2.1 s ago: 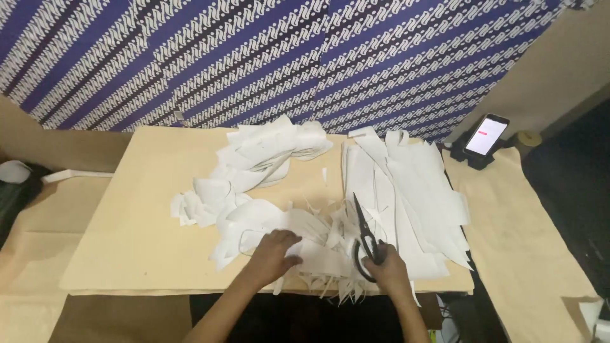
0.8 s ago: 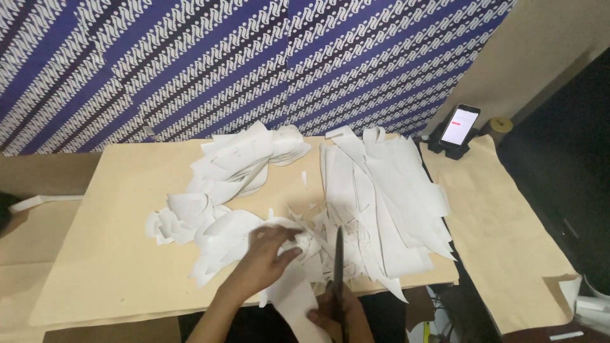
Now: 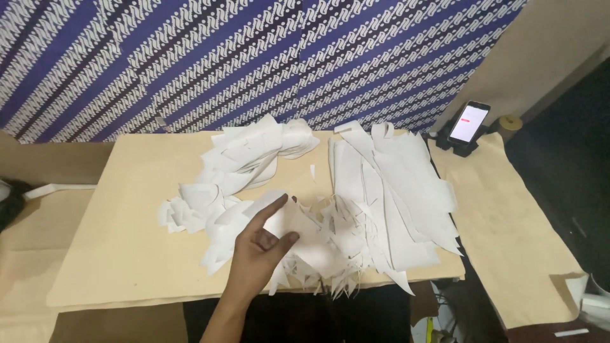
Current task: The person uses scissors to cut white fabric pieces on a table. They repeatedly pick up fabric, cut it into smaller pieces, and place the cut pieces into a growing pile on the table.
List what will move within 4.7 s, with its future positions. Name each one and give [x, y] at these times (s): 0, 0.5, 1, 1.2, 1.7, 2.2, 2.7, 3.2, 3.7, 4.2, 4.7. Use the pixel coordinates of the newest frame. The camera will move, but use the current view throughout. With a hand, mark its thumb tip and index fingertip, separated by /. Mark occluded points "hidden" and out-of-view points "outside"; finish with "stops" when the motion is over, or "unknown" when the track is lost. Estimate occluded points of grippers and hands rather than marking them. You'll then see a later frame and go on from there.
long white fabric piece: [303, 236] [304, 236] [317, 242] [318, 244] [321, 242] [315, 241] [319, 244] [321, 247] [304, 238] [303, 233] [317, 235]
left hand: [296, 234]/[287, 196] [301, 243]/[287, 197] [316, 256]/[312, 211] [320, 257]/[320, 215] [326, 253]/[320, 222] [321, 252]/[319, 220] [324, 260]/[319, 222] [327, 268]/[318, 226] [319, 267]/[310, 241] [319, 267]/[312, 235] [330, 272]/[326, 241]

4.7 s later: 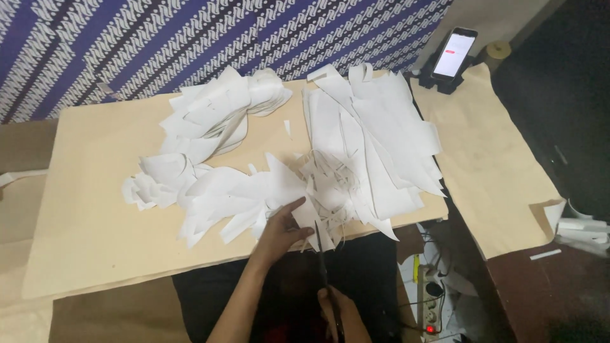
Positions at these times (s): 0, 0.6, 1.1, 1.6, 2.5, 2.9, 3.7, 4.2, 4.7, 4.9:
black scissors: [323, 269] [322, 267] [322, 267] [319, 261] [320, 262] [319, 259] [318, 255] stops
long white fabric piece: [295, 195] [297, 199] [296, 199] [296, 203] [295, 203] [294, 205] [297, 213] [297, 215] stops
right hand: [321, 290]/[320, 298] [320, 279]/[316, 296] [316, 285]/[312, 296] [316, 279]/[311, 294] [317, 308]/[331, 315] [317, 271]/[314, 289] [318, 289]/[324, 294] [317, 268]/[312, 277] [318, 265]/[311, 275] [315, 258]/[306, 276]

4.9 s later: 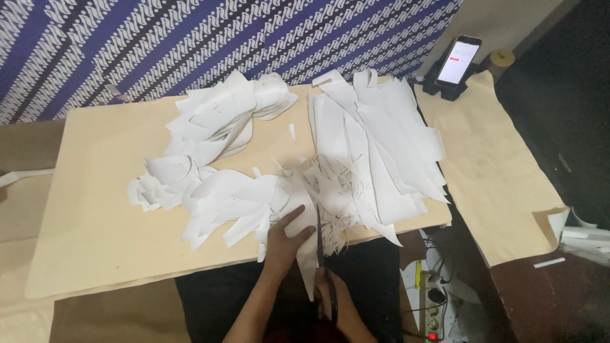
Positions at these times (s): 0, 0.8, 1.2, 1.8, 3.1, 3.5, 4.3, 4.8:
black scissors: [320, 255] [319, 251] [319, 253] [318, 244] [317, 239] [330, 232] [364, 222] [338, 253]
long white fabric piece: [303, 221] [303, 229] [301, 227] [301, 234] [297, 239] [281, 238] [275, 222] [259, 196]
left hand: [313, 227]/[303, 206] [312, 227]/[304, 203] [310, 229]/[303, 204] [312, 236]/[305, 209] [309, 242]/[303, 214] [287, 236]/[278, 223] [299, 236]/[303, 237] [284, 207]/[251, 235]
right hand: [318, 262]/[308, 281] [316, 262]/[308, 277] [315, 261]/[313, 286] [318, 254]/[304, 263] [320, 244]/[301, 244] [324, 243]/[319, 254] [315, 235]/[328, 234] [341, 265]/[334, 280]

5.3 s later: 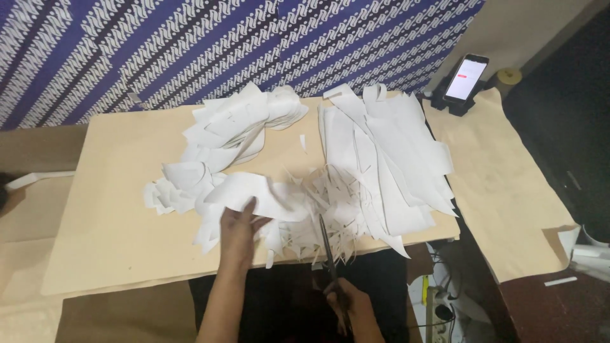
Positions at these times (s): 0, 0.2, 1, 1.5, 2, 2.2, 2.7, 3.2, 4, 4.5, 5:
black scissors: [331, 265] [347, 262] [372, 165] stops
long white fabric piece: [250, 195] [220, 199] [210, 201] stops
bunch of white fabric scraps: [322, 214] [322, 214] [322, 214] [314, 219] [308, 224] [307, 241] [307, 282] [318, 277] [308, 284] [308, 284] [309, 288]
left hand: [254, 202]/[244, 206] [221, 204]/[225, 199] [272, 211]/[281, 192] [270, 198]/[274, 188] [269, 200]/[267, 185] [268, 198]/[268, 185] [276, 210]/[281, 200] [300, 268]/[305, 262] [303, 291]/[297, 279] [300, 298]/[301, 274] [293, 285]/[291, 273]
right hand: [333, 298]/[326, 294] [337, 288]/[341, 294] [371, 183]/[383, 174] [291, 247]/[308, 209] [281, 236]/[292, 194] [286, 247]/[293, 225] [297, 295]/[287, 264] [340, 270]/[338, 268] [327, 276]/[324, 277] [310, 282]/[308, 276] [314, 296]/[310, 290]

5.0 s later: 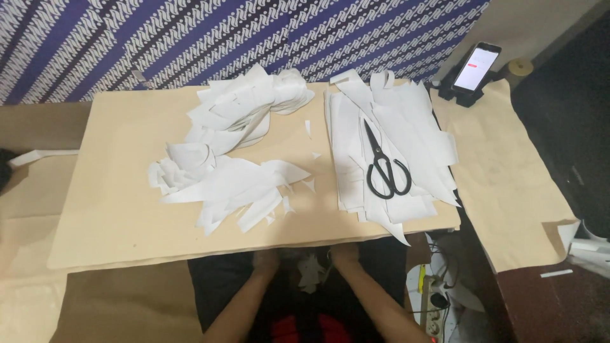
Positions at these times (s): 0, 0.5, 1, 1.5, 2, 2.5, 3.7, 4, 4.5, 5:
black scissors: [379, 155] [379, 155] [379, 155] [379, 155] [379, 155] [378, 155] [375, 199] [363, 215] [327, 257] [332, 253]
long white fabric piece: [215, 183] [215, 183] [215, 183] [215, 183] [215, 183] [222, 176] [330, 214] [307, 191] [273, 179] [298, 188]
small curved white fabric piece: [285, 171] [285, 171] [285, 171] [280, 167] [271, 146] [296, 160] stops
left hand: [294, 267]/[292, 255] [302, 278]/[296, 270] [291, 234]/[295, 236] [248, 193]/[245, 176] [250, 156]/[260, 159] [227, 188]/[212, 173] [296, 215]/[287, 178] [313, 213]/[318, 198] [303, 208]/[286, 174] [319, 220]/[305, 184]
right hand: [315, 278]/[311, 272] [318, 270]/[317, 270] [329, 205]/[330, 199] [294, 168]/[299, 160] [311, 157]/[315, 145] [370, 173]/[381, 165] [327, 218]/[350, 211] [339, 232]/[342, 227] [337, 279]/[325, 270] [319, 280]/[321, 272]

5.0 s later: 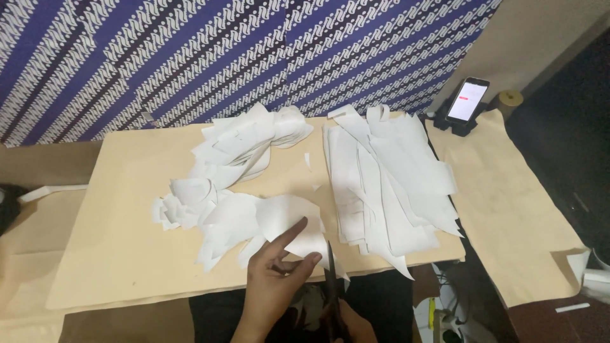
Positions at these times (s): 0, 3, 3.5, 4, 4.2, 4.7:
long white fabric piece: [294, 227] [306, 230] [311, 238] stops
left hand: [315, 258]/[302, 222] [330, 257]/[319, 224] [327, 248]/[318, 223] [323, 251]/[317, 229] [321, 245]/[313, 225] [321, 249]/[313, 225]

